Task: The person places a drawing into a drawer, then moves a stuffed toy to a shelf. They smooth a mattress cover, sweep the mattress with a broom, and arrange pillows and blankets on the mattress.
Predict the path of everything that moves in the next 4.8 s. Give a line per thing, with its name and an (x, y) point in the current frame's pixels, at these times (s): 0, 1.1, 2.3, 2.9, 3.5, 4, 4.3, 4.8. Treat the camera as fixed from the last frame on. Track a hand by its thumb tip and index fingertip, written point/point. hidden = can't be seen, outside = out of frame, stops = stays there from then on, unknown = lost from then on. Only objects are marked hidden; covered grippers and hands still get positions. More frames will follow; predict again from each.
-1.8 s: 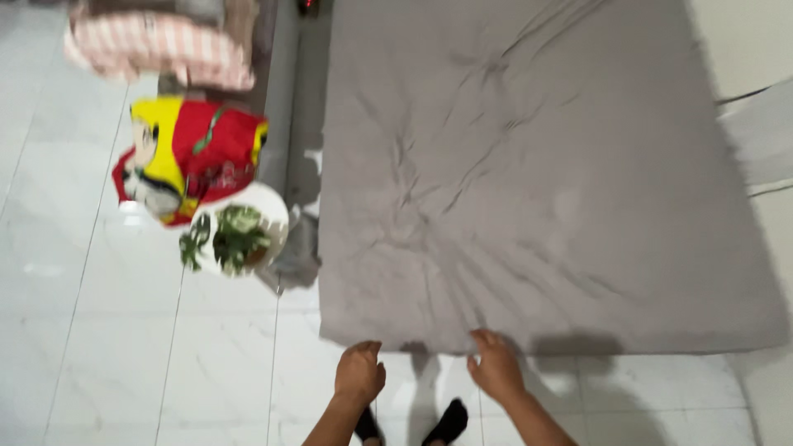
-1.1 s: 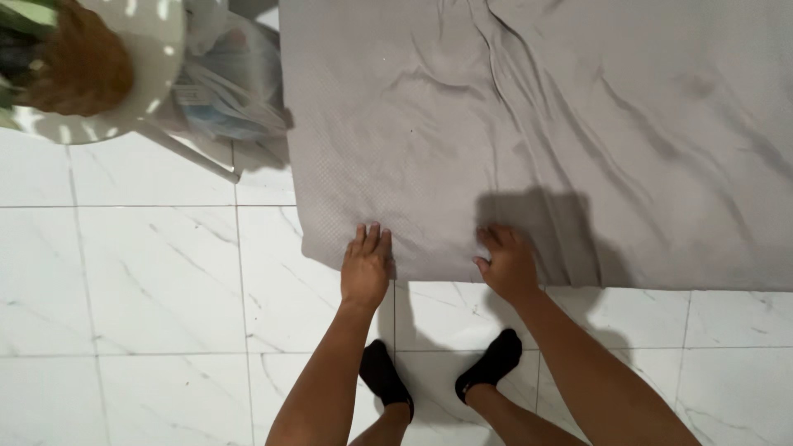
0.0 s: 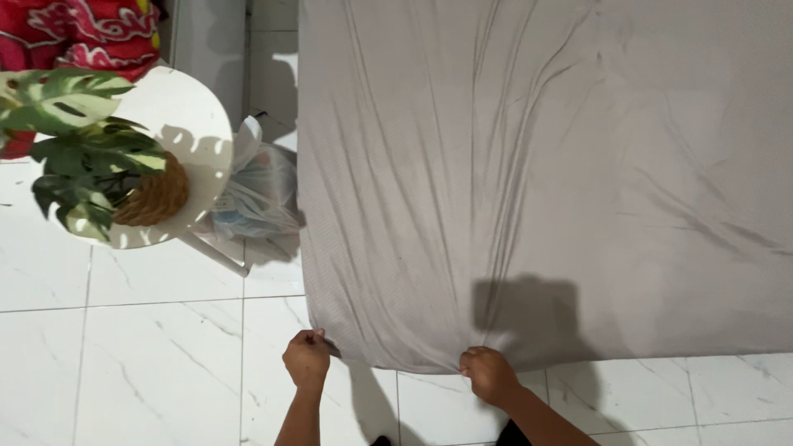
mattress with gray cover: (545, 142) (557, 101) (578, 113) (606, 125) (606, 133) (654, 112) (695, 96) (727, 103)
left hand: (320, 334)/(318, 339) (474, 308)/(473, 297) (551, 297)/(556, 278) (615, 261)/(616, 256) (627, 293)/(622, 281) (701, 282)/(703, 278) (774, 267)/(785, 247) (769, 280)/(782, 276)
right hand: (468, 371)/(468, 374) (579, 297)/(574, 284) (646, 281)/(635, 277) (712, 240)/(700, 239) (735, 280)/(719, 274) outside outside outside

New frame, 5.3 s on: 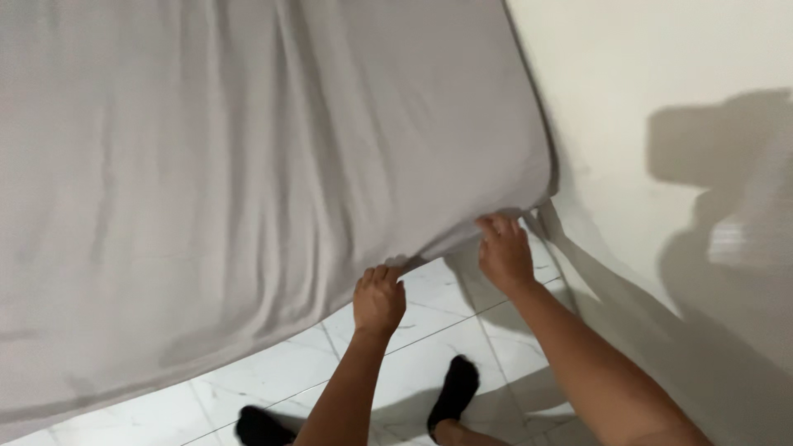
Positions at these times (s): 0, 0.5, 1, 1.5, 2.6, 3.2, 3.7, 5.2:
mattress with gray cover: (248, 130) (273, 101) (252, 94) (247, 92) (306, 62) (286, 95) (252, 93) (307, 98)
brown stick broom: hidden hidden hidden hidden hidden (525, 76) (515, 87) (355, 32)
left hand: (398, 283)/(396, 272) (423, 253)/(434, 248) (445, 233)/(442, 220) (437, 225)/(436, 224) (452, 210)/(428, 216) (456, 204)/(439, 209) (465, 190)/(456, 174) (396, 223)/(393, 232)
right hand: (485, 241)/(478, 222) (525, 210)/(522, 211) (511, 179)/(508, 178) (499, 106)/(506, 104) (524, 128)/(522, 129) (546, 139)/(543, 133) (563, 216)/(558, 214) (546, 135)/(544, 140)

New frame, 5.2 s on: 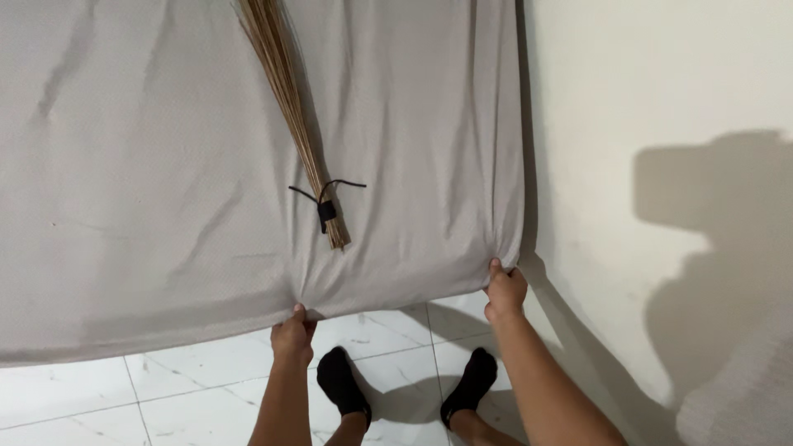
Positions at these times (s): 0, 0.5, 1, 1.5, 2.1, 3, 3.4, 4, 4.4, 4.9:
mattress with gray cover: (235, 130) (226, 142) outside stops
brown stick broom: (285, 81) (285, 81) (285, 81) (318, 95) (314, 186) (154, 246) (154, 246) (154, 246) (154, 246) hidden
left hand: (299, 308)/(296, 311) (324, 310)/(320, 311) (332, 342)/(319, 351) (258, 367)/(257, 330) (138, 414)/(136, 381) outside outside unknown
right hand: (495, 260)/(494, 260) (521, 246)/(524, 244) (477, 245)/(494, 239) (354, 224)/(356, 191) (341, 312)/(361, 299) (120, 301)/(120, 228) outside unknown

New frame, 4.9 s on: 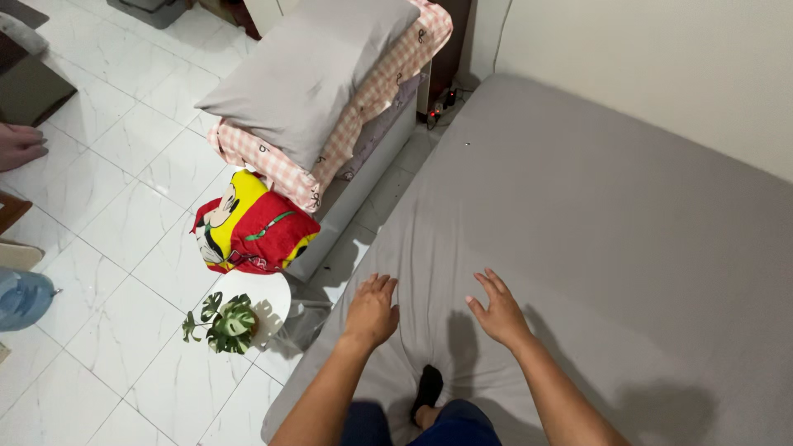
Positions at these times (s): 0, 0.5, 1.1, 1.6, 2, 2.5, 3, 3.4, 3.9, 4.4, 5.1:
gray pillow: (310, 77) (310, 77) (310, 77) (310, 77) (353, 71) (370, 37) (480, 100) (527, 148) (547, 221) stops
pink checkered pillow with bows: (335, 142) (335, 142) (335, 142) (335, 142) (335, 142) (292, 146) (352, 84) (371, 91) (394, 76) outside (640, 177)
left hand: (393, 308)/(393, 280) (374, 229)/(370, 205) (353, 163)/(345, 144) (341, 148)/(309, 140) (336, 152)/(316, 162) (314, 160)/(315, 162) (330, 167)/(314, 184) (341, 174)/(340, 193) (347, 132)/(332, 127) outside (547, 133)/(551, 127)
right hand: (468, 300)/(477, 275) (456, 225)/(464, 205) (440, 153)/(446, 138) (431, 118)/(438, 113) (386, 84)/(393, 95) (408, 56)/(405, 63) (508, 125)/(513, 128) (551, 168)/(553, 178) (545, 226)/(544, 236) (552, 111)/(536, 124) (666, 283)/(663, 281)

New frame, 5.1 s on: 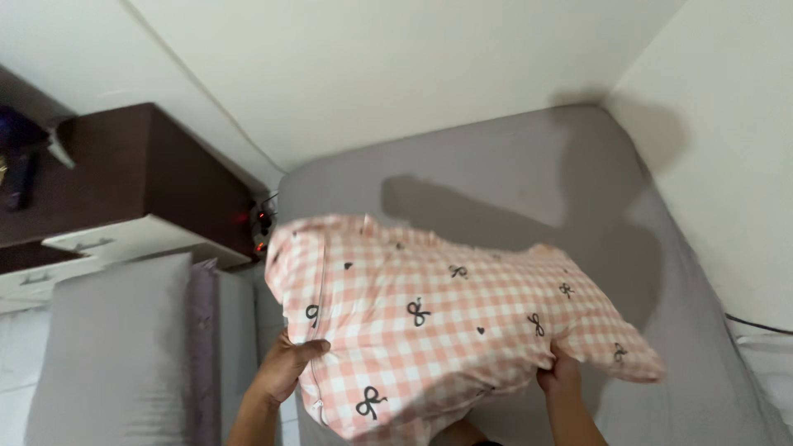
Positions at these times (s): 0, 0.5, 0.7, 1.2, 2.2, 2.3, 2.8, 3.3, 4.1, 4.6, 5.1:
pink checkered pillow with bows: (446, 316) (509, 287) (522, 220) (441, 159) (441, 159) (441, 159) (441, 159) (441, 159) (544, 187) (580, 193) (526, 196)
left hand: (321, 346)/(324, 320) (369, 299)/(364, 288) (364, 243)/(350, 230) (362, 265)/(344, 253) (358, 276)/(350, 266) (356, 265)/(351, 255) (374, 250)/(370, 246) (408, 252)/(393, 248) (447, 239)/(441, 237) (481, 231)/(461, 220) (424, 281)/(409, 275)
right hand: (554, 331)/(550, 321) (598, 303)/(604, 290) (610, 245)/(614, 228) (561, 270)/(564, 263) (489, 266)/(485, 262) (492, 264)/(488, 261) (523, 276)/(521, 279) (559, 265)/(562, 273) (598, 231)/(599, 228) (612, 261)/(614, 261) (535, 261)/(532, 261)

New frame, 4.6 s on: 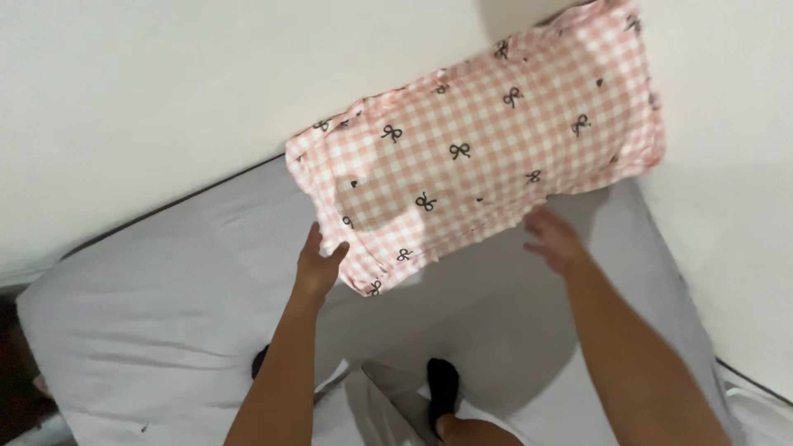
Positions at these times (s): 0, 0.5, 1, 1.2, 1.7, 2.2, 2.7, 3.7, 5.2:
gray pillow: (359, 415) (359, 415) (359, 415) (359, 415) (359, 415) outside (157, 378) (179, 281) (179, 281)
pink checkered pillow with bows: (477, 146) (407, 140) (407, 140) (407, 140) (407, 140) (407, 140) (407, 140) (407, 140) hidden
left hand: (345, 246)/(314, 226) (272, 379)/(252, 362) outside outside outside outside outside outside outside
right hand: (533, 218)/(534, 209) (431, 278)/(431, 265) (350, 349)/(353, 327) (350, 350)/(349, 335) (357, 394)/(389, 352) (335, 414)/(344, 393) (269, 298)/(291, 262) (120, 411)/(119, 383) outside

